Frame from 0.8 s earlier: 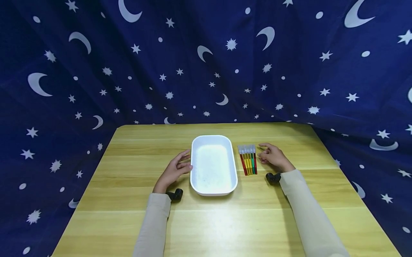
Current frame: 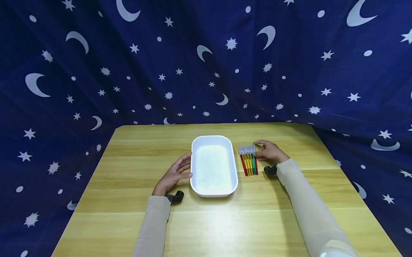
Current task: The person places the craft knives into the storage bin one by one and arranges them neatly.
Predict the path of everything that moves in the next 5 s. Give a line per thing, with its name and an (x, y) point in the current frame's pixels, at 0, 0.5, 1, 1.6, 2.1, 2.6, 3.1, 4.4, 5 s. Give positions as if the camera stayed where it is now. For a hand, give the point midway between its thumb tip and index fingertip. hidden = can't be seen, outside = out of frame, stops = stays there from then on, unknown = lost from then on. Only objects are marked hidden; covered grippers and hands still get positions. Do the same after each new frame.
red craft knife: (256, 161) (256, 161) (257, 161) (258, 162) (253, 161) (246, 161) (238, 159) (216, 160) (208, 162)
right hand: (260, 150) (260, 150) (260, 149) (262, 148) (258, 148) (249, 147) (241, 145) (218, 147) (210, 150)

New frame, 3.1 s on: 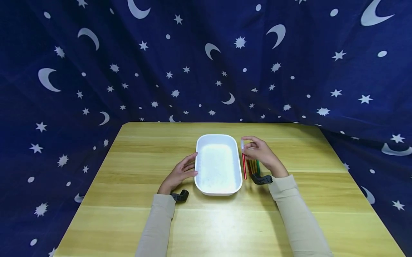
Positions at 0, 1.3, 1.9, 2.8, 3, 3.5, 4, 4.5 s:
red craft knife: (244, 159) (222, 159) (213, 161) (207, 160) (205, 161) (204, 163) stops
right hand: (247, 145) (224, 146) (215, 149) (209, 149) (208, 150) (206, 153) stops

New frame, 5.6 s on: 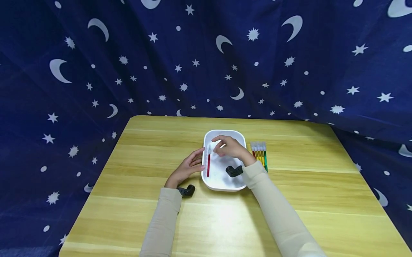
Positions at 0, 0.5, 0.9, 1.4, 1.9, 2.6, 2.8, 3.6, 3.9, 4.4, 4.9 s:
right hand: (218, 147) (227, 144) (236, 143) (248, 143) (255, 144) (265, 143) (266, 144) (272, 146) stops

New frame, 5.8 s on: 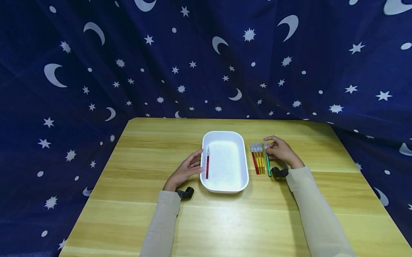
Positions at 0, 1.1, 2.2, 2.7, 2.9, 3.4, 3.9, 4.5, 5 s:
green craft knife: (268, 159) (257, 160) (237, 159) (230, 159) (228, 159) (222, 159) (216, 158) (211, 159) (210, 161)
right hand: (270, 145) (260, 144) (241, 143) (234, 144) (231, 145) (226, 146) (220, 145) (217, 147) (215, 149)

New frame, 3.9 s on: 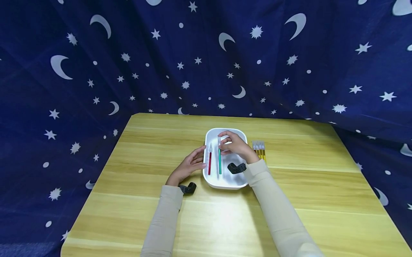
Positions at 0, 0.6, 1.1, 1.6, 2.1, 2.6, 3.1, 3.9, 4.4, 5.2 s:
right hand: (223, 142) (220, 144) (218, 146) (218, 148) (217, 147) (218, 144) (222, 141) (240, 134) (251, 134) (263, 136)

